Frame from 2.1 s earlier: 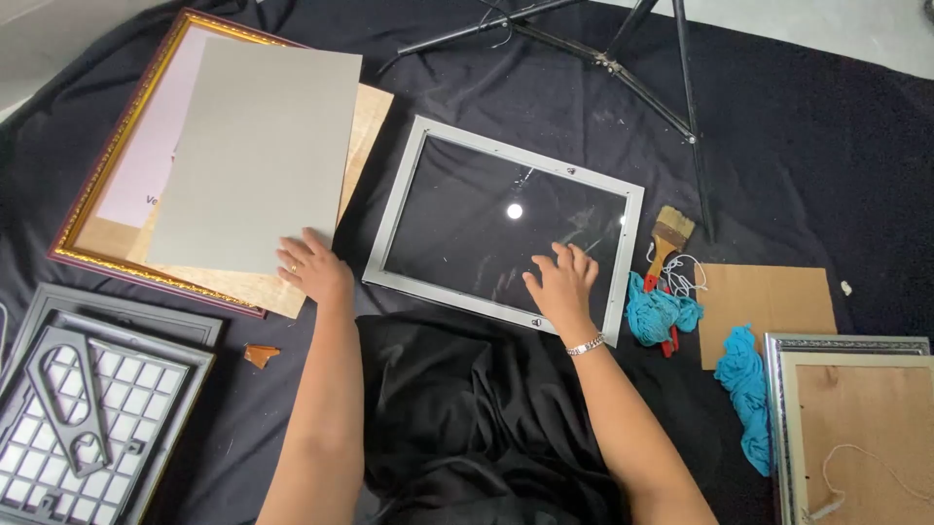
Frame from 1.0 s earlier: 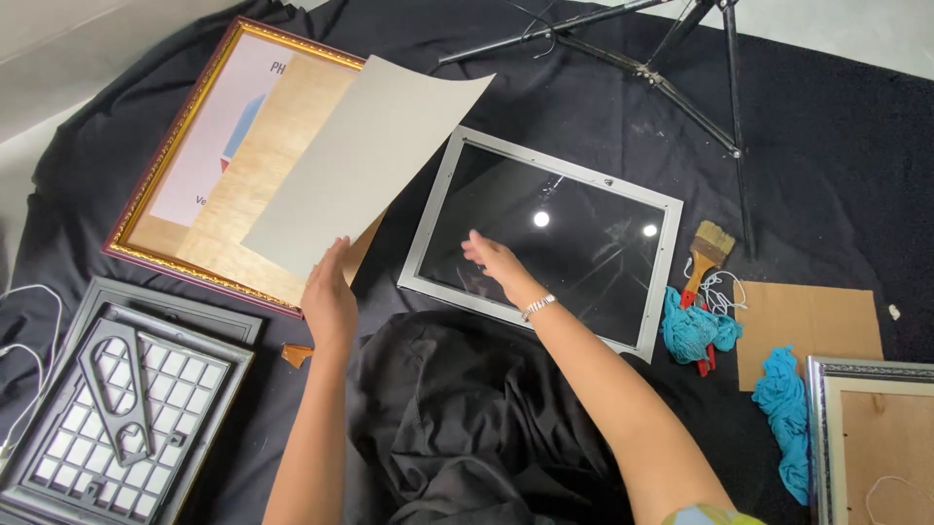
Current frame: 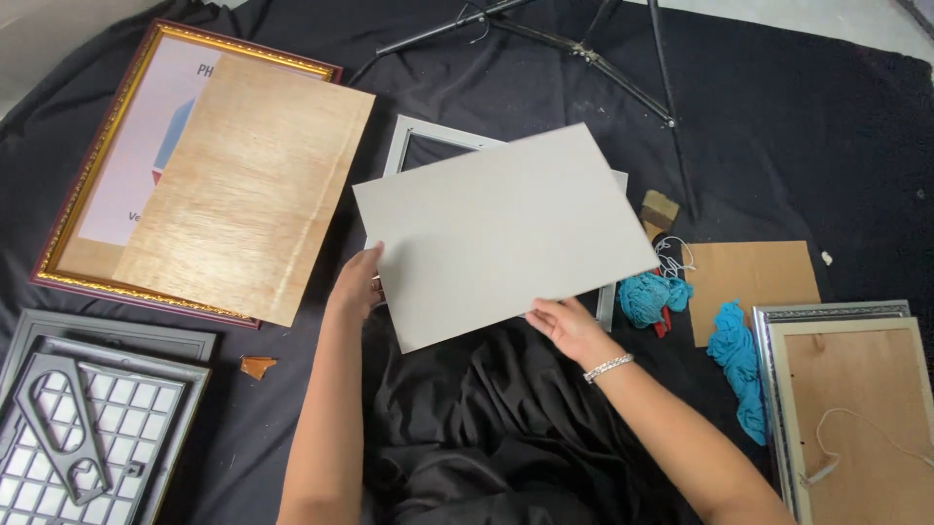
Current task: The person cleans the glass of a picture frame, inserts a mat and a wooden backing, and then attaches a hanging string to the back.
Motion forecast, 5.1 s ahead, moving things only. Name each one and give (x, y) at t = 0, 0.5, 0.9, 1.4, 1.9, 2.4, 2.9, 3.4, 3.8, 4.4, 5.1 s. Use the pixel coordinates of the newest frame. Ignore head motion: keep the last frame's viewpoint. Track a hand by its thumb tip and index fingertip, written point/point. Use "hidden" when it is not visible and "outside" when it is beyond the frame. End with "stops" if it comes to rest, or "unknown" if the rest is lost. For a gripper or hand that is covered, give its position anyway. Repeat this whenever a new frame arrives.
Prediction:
grey mat sheet: (496, 233) (603, 191) (620, 165) (598, 168) (592, 191) (595, 197) (589, 206) (572, 218) (607, 311) stops
plywood backing board: (248, 190) (248, 190) (248, 190) (248, 190) (248, 190) (248, 190) (248, 190) (248, 190) (248, 190) (260, 184) (301, 115)
left hand: (383, 238)/(377, 249) (386, 243)/(365, 241) (382, 237)/(382, 217) (371, 239)/(377, 225) (374, 248)/(378, 233) (378, 255)/(362, 239) (373, 258)/(354, 248) (373, 258)/(352, 249) (334, 236)/(338, 254) (292, 250)/(314, 246) (330, 238)/(353, 239)
right hand: (533, 302)/(539, 294) (520, 286)/(520, 295) (494, 304)/(490, 316) (588, 263)/(595, 259) (584, 285)/(600, 279) (589, 293)/(614, 277) (591, 287)/(611, 266) (587, 292)/(608, 266) (572, 270)/(577, 272) (495, 331)/(498, 330) (541, 261)/(538, 254)

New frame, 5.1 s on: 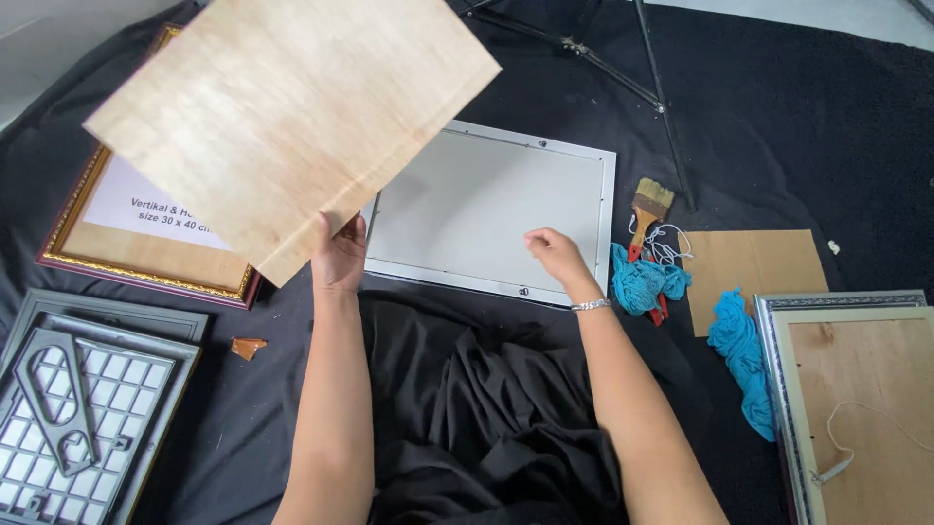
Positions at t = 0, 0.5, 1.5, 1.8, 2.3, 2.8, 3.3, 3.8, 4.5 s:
plywood backing board: (295, 105) (471, 128) (463, 131) (465, 166) (516, 91) (497, 166) (488, 200) stops
left hand: (309, 207)/(333, 211) (400, 206)/(417, 214) (381, 152)/(395, 166) (335, 164)/(350, 178) (358, 183)/(379, 186) (353, 221)/(355, 213) (349, 242)/(354, 238) (348, 242)/(351, 236) (353, 246)/(358, 239)
right hand: (526, 241)/(524, 236) (631, 180)/(594, 187) (683, 191)/(674, 189) (595, 185)/(654, 143) (617, 170)/(662, 139) (604, 204)/(627, 202) (595, 238)/(606, 237) (585, 247)/(599, 240) (594, 258)/(592, 247)

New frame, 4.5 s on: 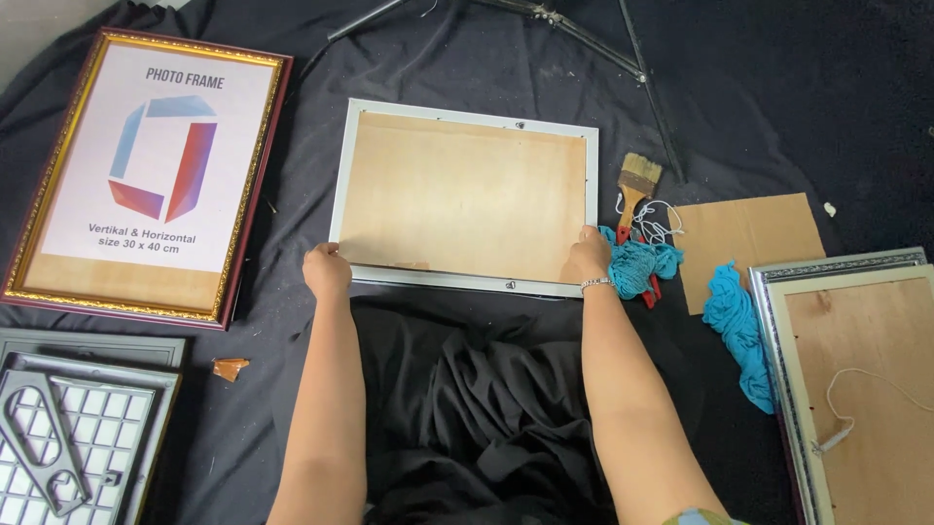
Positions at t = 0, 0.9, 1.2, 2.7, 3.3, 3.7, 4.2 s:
plywood backing board: (466, 195) (465, 189) (466, 188) (464, 183) (465, 178) stops
left hand: (330, 256)/(334, 249) (344, 250)/(332, 237) (350, 250)/(336, 238) (346, 238)/(333, 215) (347, 235)/(335, 218) (348, 228)/(335, 221) (352, 224)/(342, 218)
right hand: (583, 245)/(580, 233) (570, 264)/(583, 245) (567, 262)/(584, 242) (595, 261)/(584, 257) (582, 264)/(601, 256) (596, 262)/(595, 267) (572, 275)/(597, 289)

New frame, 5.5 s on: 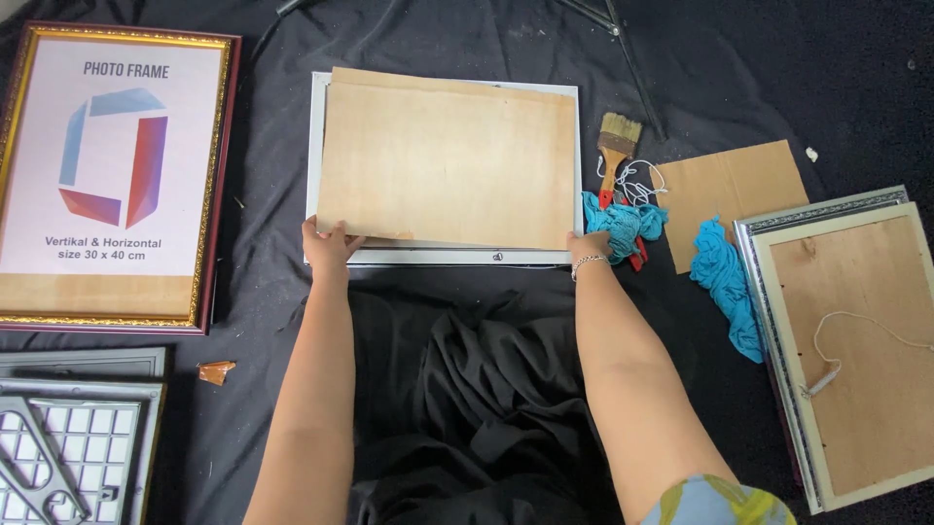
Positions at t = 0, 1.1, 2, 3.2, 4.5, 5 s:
left hand: (331, 226)/(313, 219) (329, 236)/(316, 229) (349, 240)/(316, 231) (365, 245)/(323, 231) stops
right hand: (566, 231)/(596, 237) (564, 224)/(576, 227) (556, 225)/(589, 228) (566, 235)/(571, 239) (557, 241)/(592, 250) (560, 244)/(593, 250)

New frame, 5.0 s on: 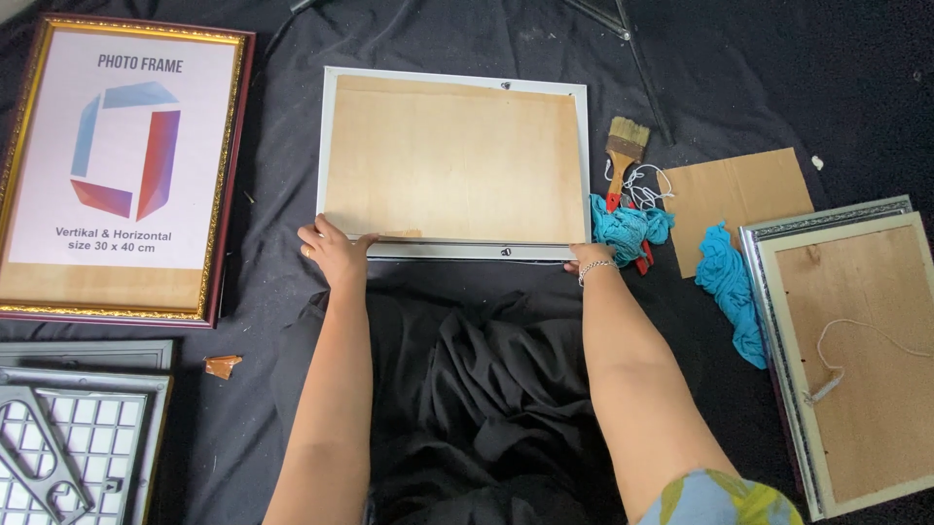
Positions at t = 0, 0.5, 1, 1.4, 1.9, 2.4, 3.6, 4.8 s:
plywood backing board: (454, 160) (454, 159) (452, 159) (457, 165) (459, 168) (451, 174) (447, 174) (446, 183)
white picture frame: (454, 163) (454, 163) (454, 163) (457, 165) (459, 168) (451, 174) (447, 174) (446, 183)
left hand: (374, 239)/(324, 219) (378, 242)/(333, 227) (378, 244)/(330, 224) (379, 256)/(333, 227) (319, 246)/(313, 238) (315, 247)/(305, 242) (319, 231)/(317, 231) (283, 214)/(286, 219)
right hand: (569, 244)/(601, 251) (574, 239)/(580, 238) (580, 233)/(602, 232) (577, 233)/(606, 231) (574, 231)/(596, 228) stops

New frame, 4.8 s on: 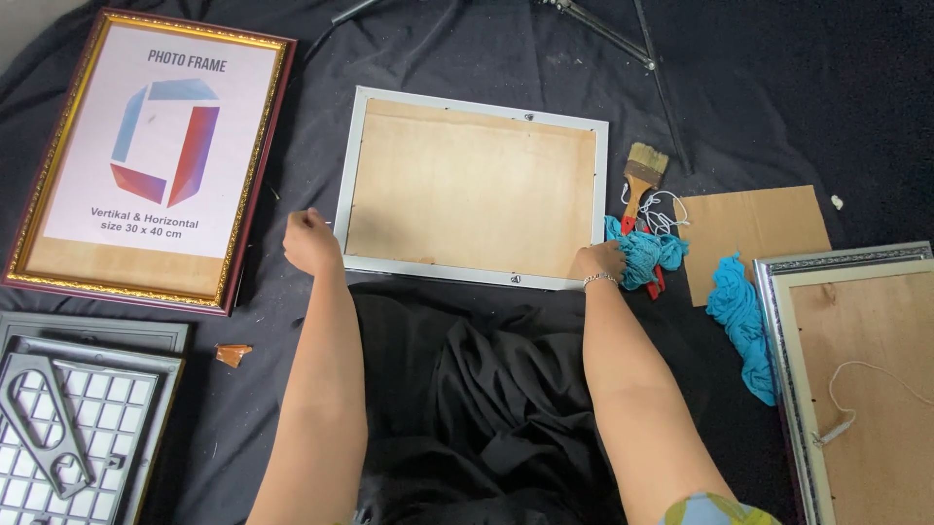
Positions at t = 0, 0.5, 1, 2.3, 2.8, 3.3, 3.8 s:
left hand: (311, 214)/(313, 219) (380, 224)/(339, 194) (405, 238)/(374, 203) (485, 322)/(482, 270) (486, 326)/(479, 278) (477, 276)/(451, 247) (479, 206)/(467, 164)
right hand: (591, 247)/(611, 249) (580, 239)/(607, 231) (559, 238)/(571, 218) (539, 209)/(556, 187) (510, 244)/(518, 232) (567, 216)/(569, 207) (579, 220)/(579, 212)

